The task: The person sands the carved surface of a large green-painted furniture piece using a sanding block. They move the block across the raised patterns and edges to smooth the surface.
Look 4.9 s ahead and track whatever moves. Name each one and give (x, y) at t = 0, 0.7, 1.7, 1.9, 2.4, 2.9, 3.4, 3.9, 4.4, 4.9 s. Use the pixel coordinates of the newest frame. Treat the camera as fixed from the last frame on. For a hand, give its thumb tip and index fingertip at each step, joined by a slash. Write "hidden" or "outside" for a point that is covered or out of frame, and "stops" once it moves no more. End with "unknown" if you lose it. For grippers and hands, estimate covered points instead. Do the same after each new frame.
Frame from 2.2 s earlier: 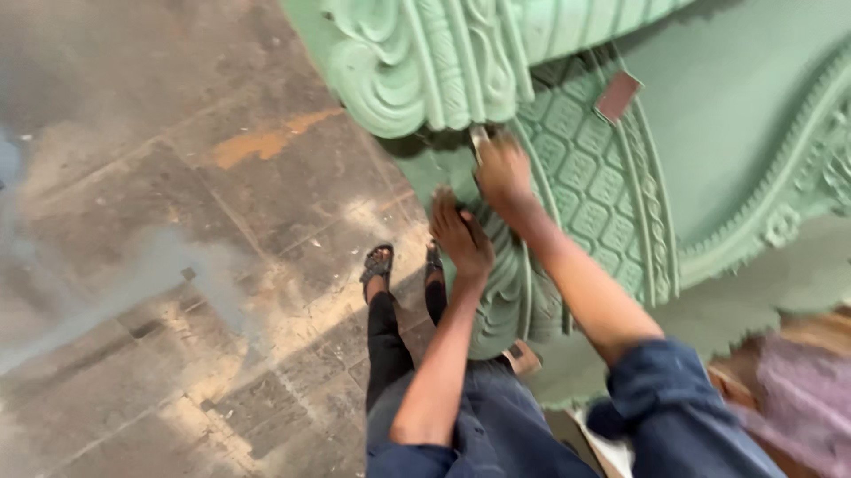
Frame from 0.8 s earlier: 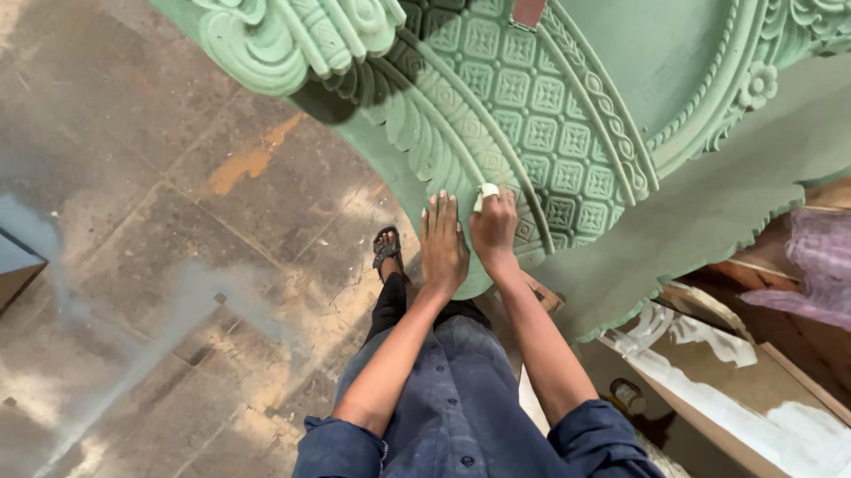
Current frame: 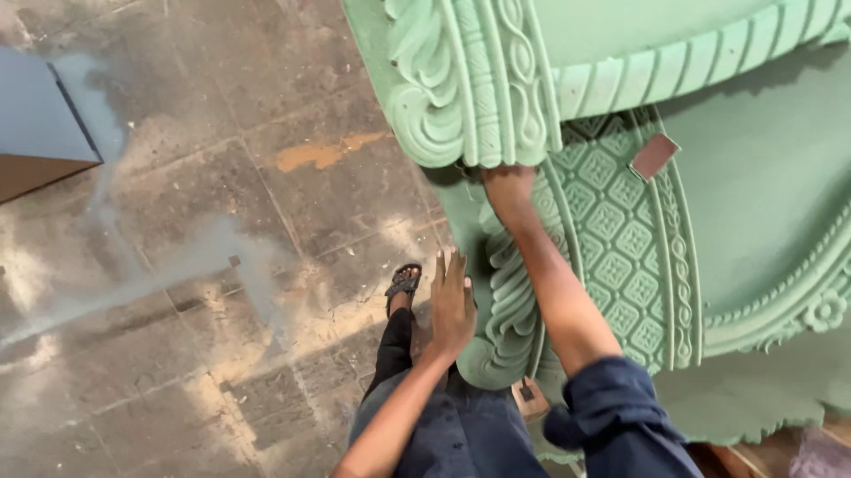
small reddish-brown sandpaper piece: hidden hidden (522, 397) (523, 402) (508, 348) (514, 380) (474, 369) (479, 366) (473, 348) (493, 365)
left hand: (466, 276)/(459, 250) (480, 280)/(474, 244) (465, 268)/(456, 238) (471, 280)/(462, 251) (485, 343)/(485, 319) (529, 398)/(508, 361) (475, 375)/(452, 364) (519, 378)/(490, 350) (510, 370)/(487, 346) (523, 392)/(513, 363)
right hand: (496, 171)/(499, 153) (521, 127)/(534, 122) (515, 392)/(521, 396) (521, 394)/(528, 390) (496, 371)/(515, 347) (563, 347)/(580, 334) (558, 341)/(576, 326) (568, 336)/(585, 320) stops

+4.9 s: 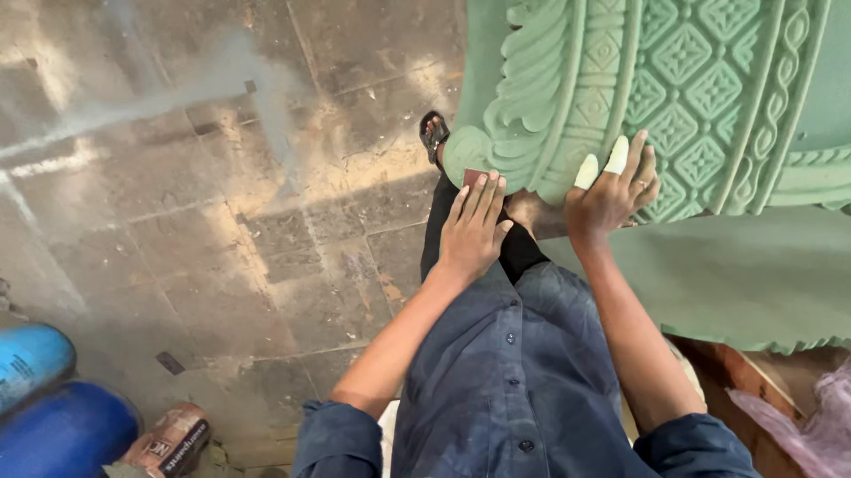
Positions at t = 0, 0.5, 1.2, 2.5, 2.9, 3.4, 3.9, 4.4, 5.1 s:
small reddish-brown sandpaper piece: (479, 182) (511, 171) (503, 223) (513, 111) (493, 116) (520, 117) (539, 116) (487, 155) (480, 149)
left hand: (512, 222)/(504, 181) (513, 211)/(531, 176) (498, 225)/(505, 215) (418, 107)/(421, 89) (437, 123)/(439, 88) (440, 129)/(448, 96) (443, 125)/(451, 96) (447, 129)/(456, 100) (443, 114)/(459, 95)
right hand: (591, 166)/(622, 148) (593, 163)/(624, 145) (588, 194)/(612, 174) (523, 143)/(510, 90) (510, 136)/(502, 95) (507, 161)/(506, 123) (531, 145)/(535, 109) (479, 178)/(500, 139) (464, 185)/(501, 144)

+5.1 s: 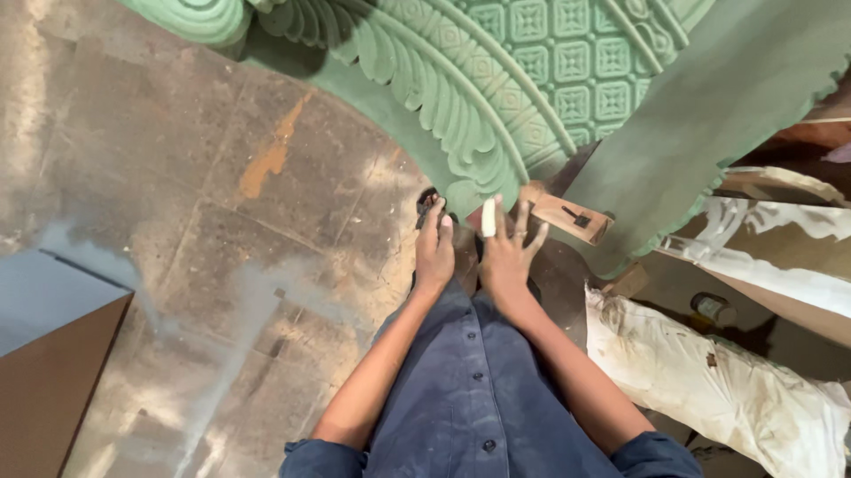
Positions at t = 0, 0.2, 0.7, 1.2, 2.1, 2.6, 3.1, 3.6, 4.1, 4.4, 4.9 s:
small reddish-brown sandpaper piece: (483, 218) (451, 201) (447, 224) (434, 188) (478, 190) (483, 175) (453, 113) (535, 198) (497, 141) (499, 140) (523, 170)
left hand: (448, 221)/(443, 202) (433, 218)/(438, 204) (423, 215)/(421, 197) (419, 214)/(406, 193) (457, 202)/(445, 174) (473, 205)/(464, 172) (462, 200)/(453, 172) (456, 199)/(448, 177) (432, 200)/(425, 181) (422, 180)/(415, 166) (486, 185)/(479, 163)
right hand: (494, 246)/(494, 203) (458, 230)/(465, 192) (441, 221)/(436, 187) (439, 224)/(444, 182) (473, 217)/(489, 183) (494, 200)/(486, 161) (473, 145)/(461, 103) (538, 213)/(540, 186) (498, 149)/(509, 145) (498, 155)/(502, 157) (516, 176)/(519, 162)

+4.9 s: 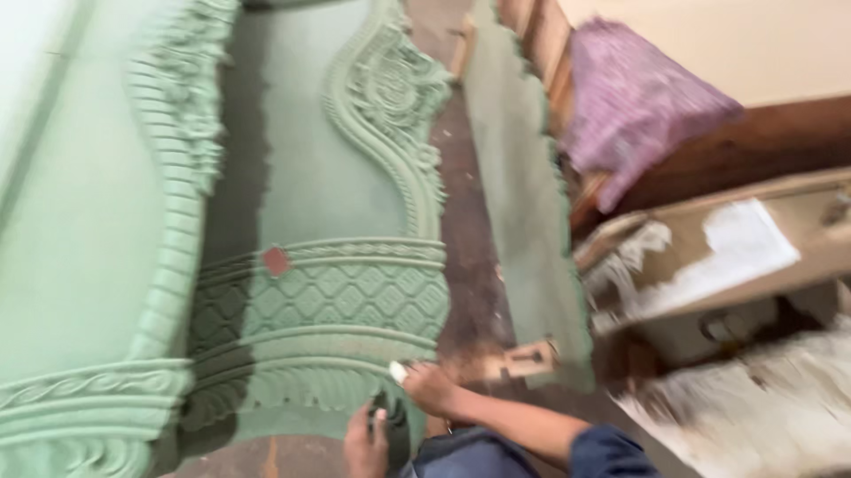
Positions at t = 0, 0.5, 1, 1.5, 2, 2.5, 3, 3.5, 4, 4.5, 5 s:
small reddish-brown sandpaper piece: (403, 370) (404, 378) (416, 424) (402, 438) (376, 407) (378, 380) (381, 398) (367, 406) (375, 414) (353, 403) (362, 393)
left hand: (379, 404)/(367, 392) (395, 415)/(380, 400) (399, 435)/(397, 430) (389, 443)/(391, 441) (350, 447)/(350, 443) (345, 449)/(347, 448) (346, 448)/(349, 448) (356, 426)/(353, 421) (370, 409)/(348, 400) (362, 405)/(347, 406) (363, 393)/(363, 397)
right hand: (402, 378)/(397, 367) (416, 394)/(410, 388) (413, 426)/(409, 415) (393, 445)/(391, 441) (382, 409)/(375, 411) (388, 393)/(378, 395) (390, 400)/(375, 397) (360, 398)/(355, 397) (383, 408)/(396, 380) (390, 361)/(399, 342) (371, 347)/(388, 325)

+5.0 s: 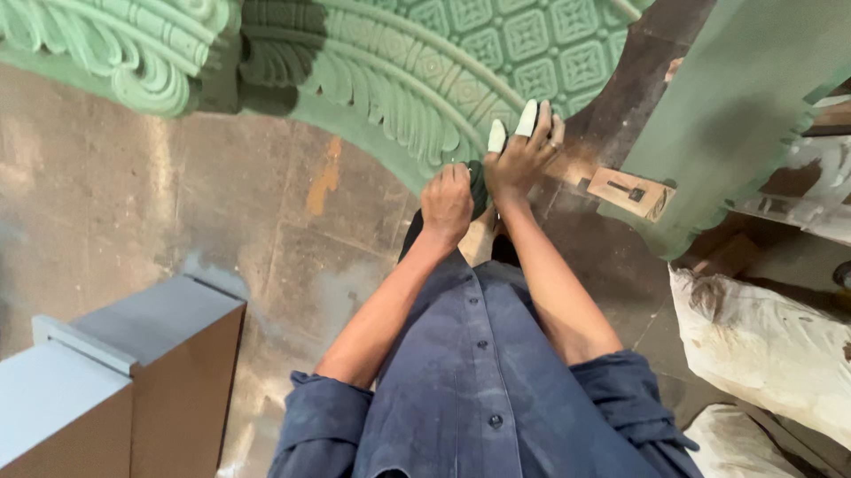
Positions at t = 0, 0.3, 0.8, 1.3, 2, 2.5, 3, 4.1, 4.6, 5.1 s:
small reddish-brown sandpaper piece: (464, 170) (472, 147) (462, 185) (482, 153) (469, 188) (486, 148) hidden (464, 216) (450, 222) (438, 202)
left hand: (466, 171)/(464, 174) (474, 147)/(471, 150) (465, 192)/(460, 189) (475, 181)/(480, 173) (476, 191)/(468, 188) (484, 164)/(477, 166) (435, 224)/(433, 221) (396, 240)/(416, 237) (388, 236)/(407, 238) (403, 237)/(408, 233)
right hand: (499, 120)/(535, 101) (502, 122)/(536, 102) (504, 124)/(536, 105) (512, 124)/(541, 105) (518, 135)/(533, 106) (514, 146)/(528, 108) (511, 158)/(526, 115) (462, 229)/(449, 212) (462, 223)/(452, 203) (442, 213)/(433, 192)

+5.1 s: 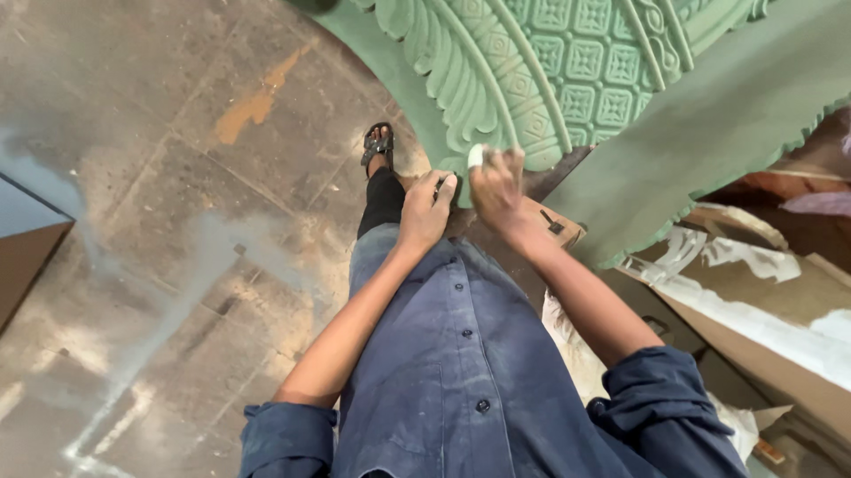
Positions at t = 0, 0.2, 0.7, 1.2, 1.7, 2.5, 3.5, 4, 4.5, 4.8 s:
small reddish-brown sandpaper piece: (483, 161) (513, 143) (520, 151) (514, 155) (497, 170) (518, 96) (482, 123) (496, 106) (508, 86) (496, 96)
left hand: (452, 181)/(451, 179) (440, 176)/(442, 176) (433, 180)/(433, 181) (426, 185)/(428, 185) (426, 185)/(419, 200) (420, 185)/(414, 201) (493, 126)/(482, 133) (507, 101)/(496, 94) (516, 94)/(502, 86) (505, 105)/(491, 108)
right hand: (482, 172)/(482, 148) (503, 166)/(496, 155) (523, 176)/(507, 151) (520, 162)/(505, 141) (518, 169)/(494, 149) (526, 120)/(517, 97) (547, 138)/(529, 131) (535, 117)/(572, 102) (537, 120)/(575, 106) (540, 120)/(579, 105)

